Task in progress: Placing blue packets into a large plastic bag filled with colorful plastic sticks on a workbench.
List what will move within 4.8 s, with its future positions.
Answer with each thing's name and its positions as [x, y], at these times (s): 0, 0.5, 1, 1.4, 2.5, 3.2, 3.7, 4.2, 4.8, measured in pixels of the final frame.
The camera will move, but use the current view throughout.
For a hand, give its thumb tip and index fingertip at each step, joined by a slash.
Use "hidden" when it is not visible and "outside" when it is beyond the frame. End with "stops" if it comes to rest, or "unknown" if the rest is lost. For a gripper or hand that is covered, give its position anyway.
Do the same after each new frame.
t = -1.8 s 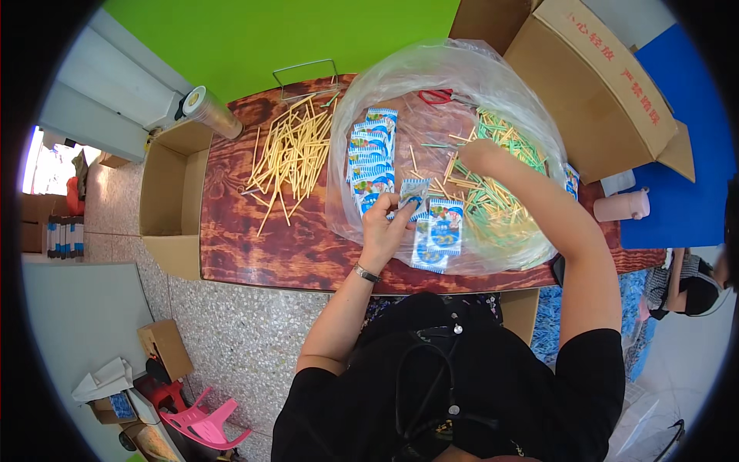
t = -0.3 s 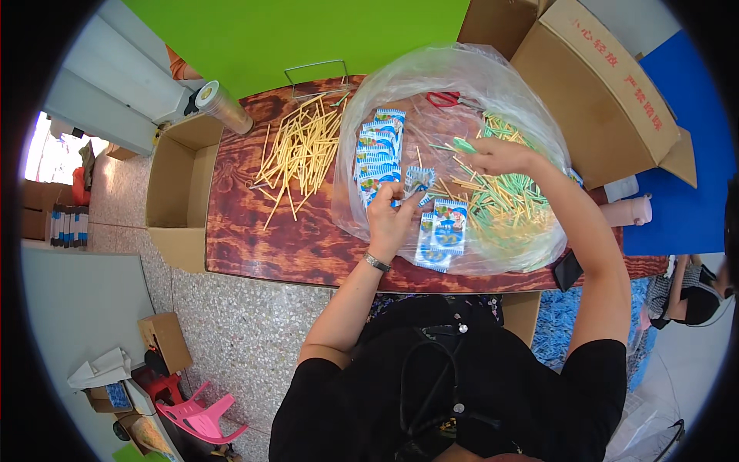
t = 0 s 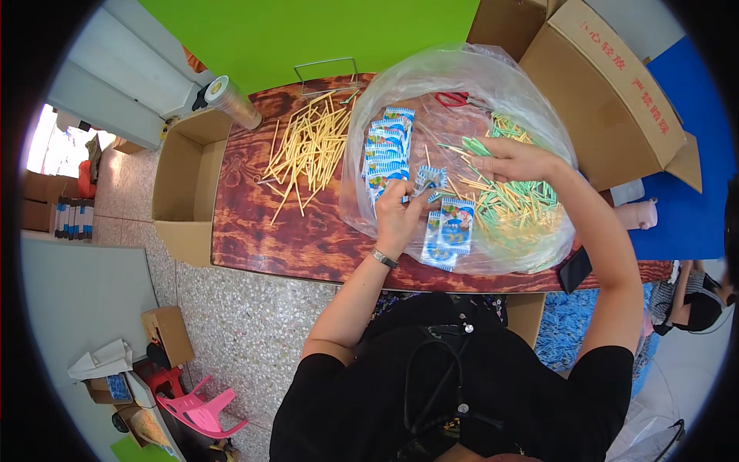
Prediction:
blue and white packet: [428, 181] [425, 181] [428, 181] [429, 177] [425, 186] [387, 204] stops
blue and white packet: [456, 225] [456, 225] [456, 225] [456, 225] [456, 225] [453, 228] [455, 217] [467, 201] [464, 200]
bunch of green and yellow sticks: [476, 148] [449, 168] [448, 172] [448, 172] [426, 182] hidden hidden hidden hidden
left hand: [425, 192]/[408, 201] [428, 193]/[414, 192] [429, 190]/[416, 191] [429, 190]/[418, 190] [431, 198]/[427, 180] [378, 194]/[370, 185] [450, 218]/[445, 204] [461, 212]/[443, 214] [457, 211]/[439, 215]
right hand: [473, 163]/[475, 166] [475, 168]/[474, 160] [472, 163]/[469, 158] [475, 165]/[473, 160] [443, 175]/[433, 167] [461, 211]/[459, 201] [466, 206]/[465, 197] [507, 185]/[499, 170] [534, 161]/[531, 157]

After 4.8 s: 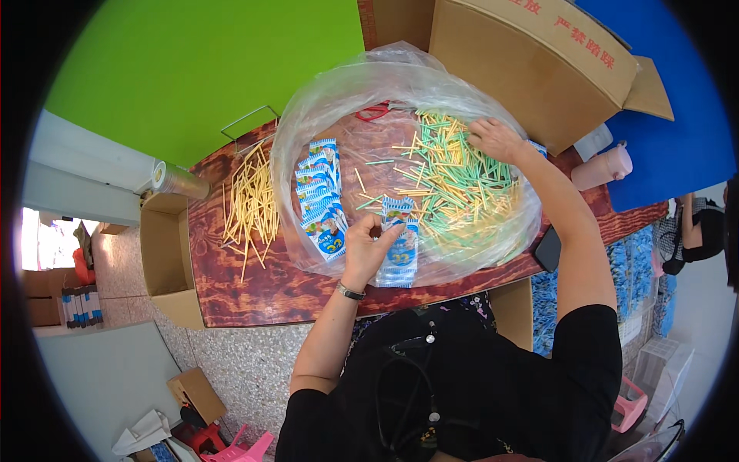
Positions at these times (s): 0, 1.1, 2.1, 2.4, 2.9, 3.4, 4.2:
blue and white packet: [398, 216] [384, 204] [373, 211] [343, 225] [326, 239] stops
blue and white packet: hidden [395, 250] [395, 250] [395, 250] [400, 232] [390, 226] [381, 215]
bunch of green and yellow sticks: hidden [404, 183] [373, 205] hidden hidden hidden hidden
left hand: [400, 227]/[383, 235] [385, 217]/[372, 215] [384, 222]/[372, 204] [337, 233]/[341, 223] [334, 237]/[315, 224] [396, 231]/[395, 229] [387, 222]/[374, 233]
right hand: [480, 144]/[476, 141] [415, 198]/[413, 184] [376, 207]/[358, 195] [399, 213]/[396, 198] [414, 208]/[407, 198] [399, 225]/[394, 206] [464, 172]/[470, 163]

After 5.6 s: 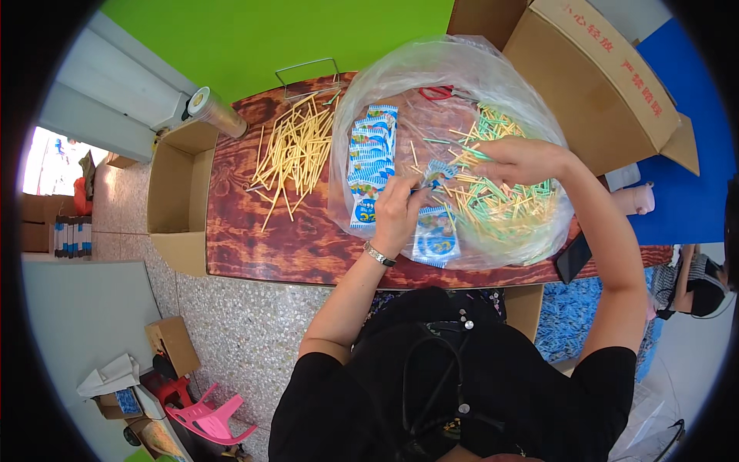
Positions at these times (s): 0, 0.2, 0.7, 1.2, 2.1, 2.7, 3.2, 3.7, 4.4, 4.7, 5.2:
blue and white packet: [434, 177] [434, 180] [467, 186] [478, 193] [409, 188] [425, 183] [428, 180] [430, 186] [427, 183] [413, 196] [372, 213]
bunch of green and yellow sticks: [477, 155] [482, 147] [477, 156] [471, 159] [455, 165] [444, 170] [471, 163] [462, 173] [438, 170] hidden hidden
left hand: [424, 190]/[419, 184] [426, 189]/[421, 182] [460, 201]/[460, 189] [466, 204]/[462, 195] [416, 194]/[408, 192] [428, 195]/[426, 188] [430, 191]/[415, 190] [421, 194]/[415, 190] [435, 195]/[428, 174] [403, 200]/[409, 192] [361, 204]/[357, 203]
right hand: [480, 172]/[481, 172] [482, 165]/[483, 156] [475, 172]/[480, 163] [469, 174]/[466, 161] [470, 172]/[472, 167] [450, 183]/[446, 167] [475, 183]/[468, 170] [475, 184]/[482, 179] [461, 192]/[439, 153] [428, 186]/[412, 163] [445, 212]/[448, 201]

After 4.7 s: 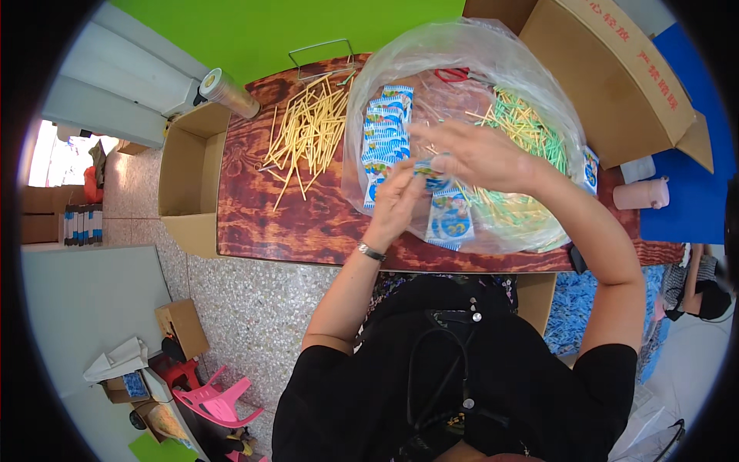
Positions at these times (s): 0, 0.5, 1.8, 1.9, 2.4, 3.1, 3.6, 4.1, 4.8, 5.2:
blue and white packet: [428, 176] [385, 193] [392, 189] stops
blue and white packet: [451, 217] [451, 217] [453, 207] [454, 204] [461, 189] [489, 168] [477, 176] [479, 174] [456, 168] [447, 168]
left hand: [418, 180]/[424, 172] [375, 185]/[371, 183] [433, 215]/[430, 210] [435, 211]/[434, 201] [441, 192]/[437, 170] [472, 185]/[463, 186] [463, 188]/[450, 186] [468, 188]/[453, 187] [453, 183]/[444, 180] [444, 182]/[434, 179]
right hand: [444, 166]/[427, 142] [460, 196]/[463, 184] [453, 206]/[459, 205] [449, 202]/[455, 201] [451, 192]/[456, 182] [489, 174]/[484, 161] [549, 157]/[563, 153] [541, 154]/[555, 150] [521, 157]/[520, 152] [502, 158]/[505, 159]

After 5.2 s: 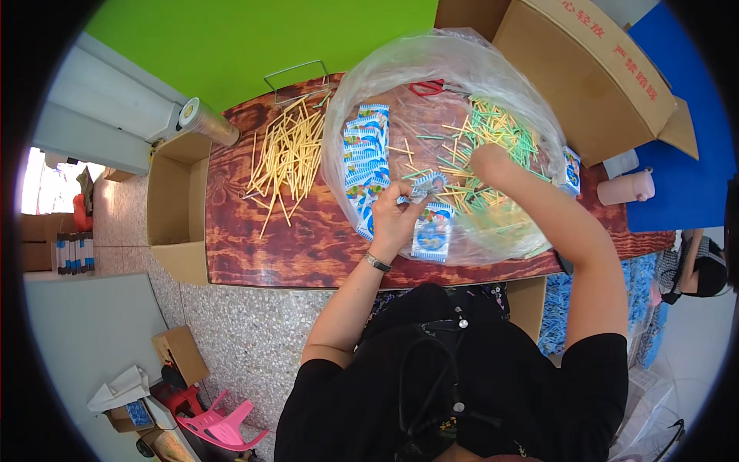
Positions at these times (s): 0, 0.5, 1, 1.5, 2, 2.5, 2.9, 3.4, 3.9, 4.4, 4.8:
blue and white packet: [424, 187] [426, 178] [426, 178] [425, 179] [408, 214] [396, 213] [388, 215] [369, 202] [372, 208] stops
bunch of green and yellow sticks: hidden [456, 160] [450, 165] [429, 172] hidden hidden hidden hidden hidden hidden hidden
left hand: [424, 198]/[413, 196] [430, 190]/[416, 185] [427, 192]/[416, 185] [436, 198]/[423, 176] [412, 223]/[406, 201] [399, 228]/[390, 209] [374, 216]/[362, 199] [377, 211]/[338, 184] [375, 218]/[336, 183] [377, 215]/[347, 183] [379, 218]/[348, 187]
right hand: [481, 166]/[484, 167] [469, 172]/[467, 162] [468, 168]/[465, 155] [465, 183]/[444, 152] [428, 210]/[406, 200] [412, 216]/[393, 190] [400, 205]/[404, 190] [368, 178]/[362, 164] [370, 125]/[370, 113] [380, 129]/[378, 117] [367, 131]/[365, 116]

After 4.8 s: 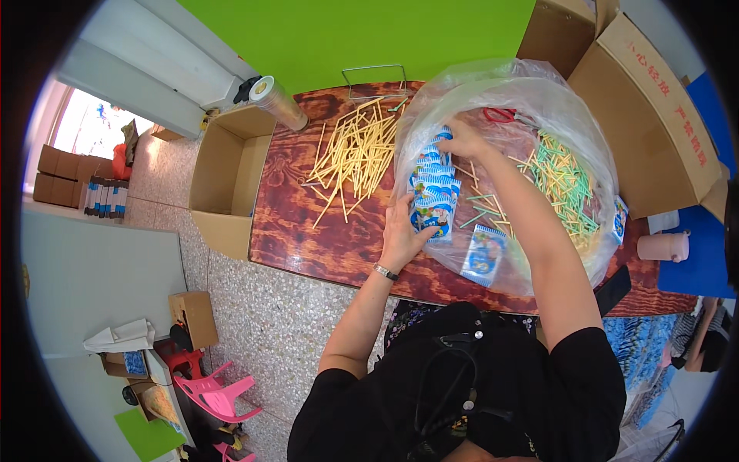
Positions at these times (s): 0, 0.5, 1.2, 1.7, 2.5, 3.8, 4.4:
stack of blue packets: [434, 187] [437, 214] [439, 220] [446, 215] [644, 255] [627, 320] hidden
left hand: [434, 232]/[410, 197] [435, 241]/[410, 191] [448, 250]/[411, 184] [445, 247]/[418, 184] [610, 271]/[629, 215] [588, 299]/[611, 288] [522, 249]/[537, 230]
right hand: [436, 145]/[435, 130] [450, 212]/[435, 179] [448, 245]/[440, 183] [451, 237]/[435, 185] [616, 292]/[634, 272] [622, 307]/[631, 327] [640, 331]/[648, 331]

